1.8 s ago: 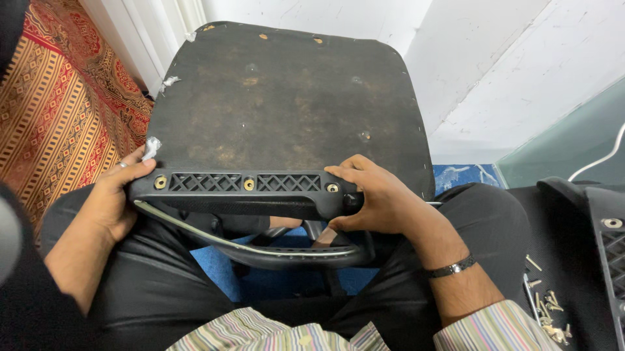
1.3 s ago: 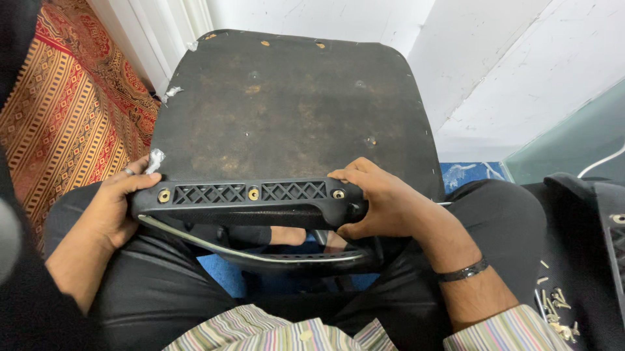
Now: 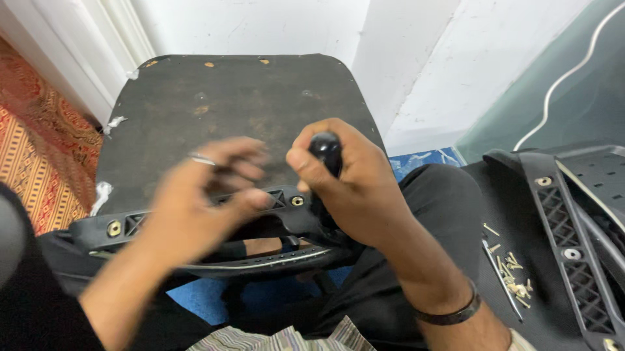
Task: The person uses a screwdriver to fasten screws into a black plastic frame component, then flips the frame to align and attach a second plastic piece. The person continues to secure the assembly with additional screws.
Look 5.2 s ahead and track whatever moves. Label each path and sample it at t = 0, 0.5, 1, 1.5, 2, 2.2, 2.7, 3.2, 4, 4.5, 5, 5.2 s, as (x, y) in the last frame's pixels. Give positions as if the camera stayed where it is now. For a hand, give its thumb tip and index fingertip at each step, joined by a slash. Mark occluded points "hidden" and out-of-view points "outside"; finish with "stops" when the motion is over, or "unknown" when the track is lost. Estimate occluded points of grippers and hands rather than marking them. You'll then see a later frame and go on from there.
black plastic armrest frame with lattice bar: (210, 229) (210, 229) (210, 229) (210, 229) (210, 229) (210, 229) (210, 229) (210, 229) (204, 228) (198, 231) stops
black-handled screwdriver: (325, 171) (389, 194) (441, 189) (368, 103) (343, 142) (321, 145) stops
handful of metal screws: hidden hidden hidden hidden (497, 216) (474, 167) (387, 207) (355, 202) hidden hidden hidden hidden
metal screw: hidden hidden hidden hidden hidden hidden hidden hidden (297, 192) (278, 201) stops
left hand: (262, 202)/(257, 150) (408, 188)/(402, 207) (456, 162)/(457, 171) (385, 99)/(382, 101) (369, 148)/(368, 120) (399, 138)/(420, 149) (381, 182)/(393, 194) (358, 178)/(369, 185) (277, 258)/(284, 185) (255, 250)/(281, 186) stops
right hand: (295, 157)/(301, 157) (496, 211)/(492, 205) (486, 237)/(487, 231) (485, 226)/(490, 217) (505, 206)/(495, 199) (459, 168)/(452, 151) (492, 233)/(494, 224) (508, 253)/(506, 254) (307, 190)/(305, 181) (285, 209)/(282, 201) (280, 214)/(286, 192) (282, 212)/(295, 192)

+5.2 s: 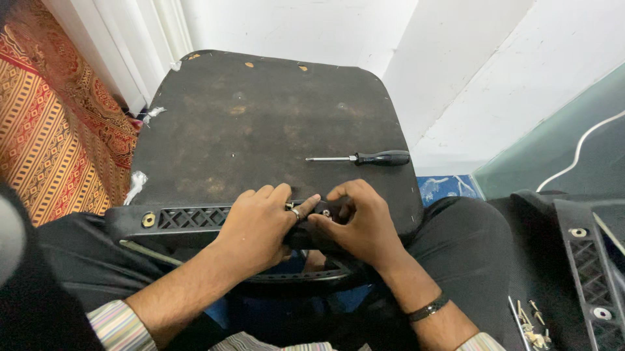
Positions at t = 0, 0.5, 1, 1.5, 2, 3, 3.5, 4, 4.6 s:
metal screw: hidden hidden hidden hidden hidden (252, 209) (261, 200) (270, 191) (256, 201)
left hand: (287, 251)/(320, 194) (293, 250)/(322, 190) (291, 250)/(318, 190) (290, 248)/(314, 193) (293, 243)/(314, 191) (239, 179)/(255, 171) (252, 200)/(254, 167) (202, 211)/(222, 166) (236, 237)/(223, 193)
right hand: (320, 219)/(335, 200) (324, 213)/(341, 207) (329, 215)/(331, 204) (325, 222)/(333, 198) (326, 212)/(353, 212) (254, 225)/(253, 206) (262, 209)/(258, 182) (268, 191)/(264, 169) (256, 201)/(259, 194)

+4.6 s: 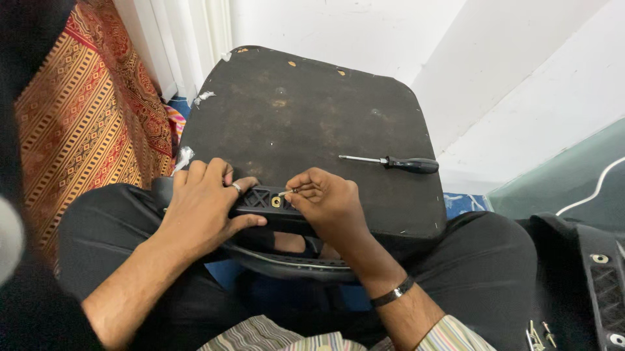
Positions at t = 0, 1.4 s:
metal screw: (285, 193) (274, 200)
right hand: (286, 193)/(288, 187) (267, 210)/(284, 197)

